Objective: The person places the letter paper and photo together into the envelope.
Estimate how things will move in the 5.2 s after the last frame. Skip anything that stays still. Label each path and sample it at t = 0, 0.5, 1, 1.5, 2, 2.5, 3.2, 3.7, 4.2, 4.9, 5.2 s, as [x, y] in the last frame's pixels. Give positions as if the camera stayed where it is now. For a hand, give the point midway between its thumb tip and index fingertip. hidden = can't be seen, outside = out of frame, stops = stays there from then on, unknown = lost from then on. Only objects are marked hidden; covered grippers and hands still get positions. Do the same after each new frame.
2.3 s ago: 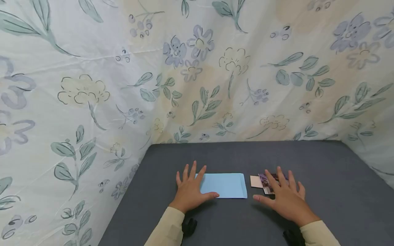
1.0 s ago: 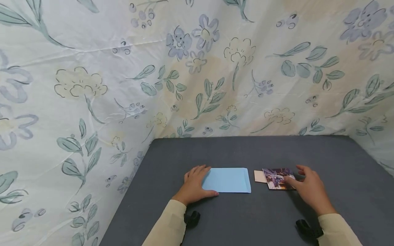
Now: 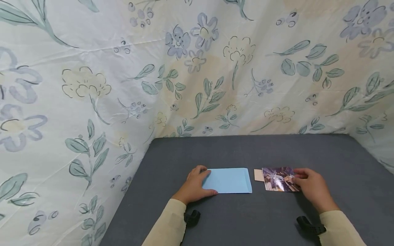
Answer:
purple printed photo: [280, 179] [276, 177] [269, 180] [263, 183] [263, 179] [261, 180] [256, 185] [254, 185] [253, 183] stops
right hand: [297, 174] [291, 171] [283, 175] [278, 179] [276, 175] [274, 175] [271, 181] [269, 182] [268, 181] [264, 181] [263, 181]

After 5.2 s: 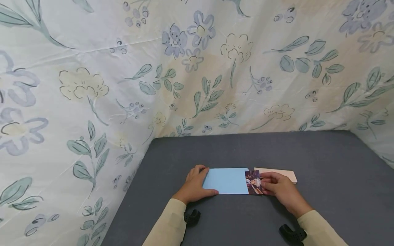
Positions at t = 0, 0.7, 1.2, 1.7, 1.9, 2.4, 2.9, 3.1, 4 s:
right hand: [263, 180] [259, 180] [257, 181] [256, 179] [254, 178] [251, 181] [250, 182] [249, 181] [281, 161]

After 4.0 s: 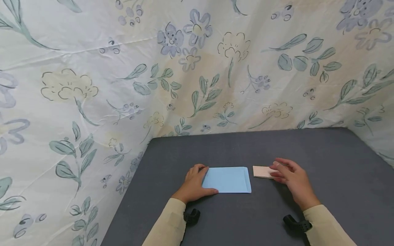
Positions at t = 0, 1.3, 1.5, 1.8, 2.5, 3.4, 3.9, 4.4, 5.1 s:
right hand: [278, 161] [309, 162] [302, 162] [295, 164] [289, 167] [288, 166] [288, 165] [286, 168] [283, 168]

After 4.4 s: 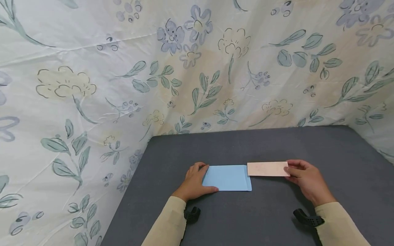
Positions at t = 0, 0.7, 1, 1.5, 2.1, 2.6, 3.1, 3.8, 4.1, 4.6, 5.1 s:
folded pale pink letter paper: [268, 169] [267, 169] [265, 169] [262, 171] [260, 172] [256, 170] [254, 171] [251, 171] [251, 170] [251, 170] [250, 173]
right hand: [286, 165] [284, 165] [283, 165] [281, 168] [278, 169] [277, 169] [275, 169] [272, 172] [271, 171] [268, 171] [265, 174]

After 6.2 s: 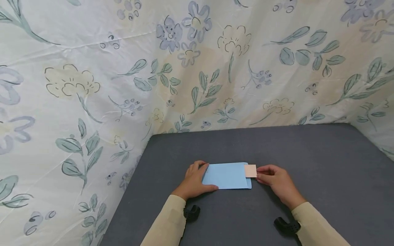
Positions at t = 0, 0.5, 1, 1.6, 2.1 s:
right hand: [258, 174] [254, 176] [251, 176] [248, 171] [250, 171]

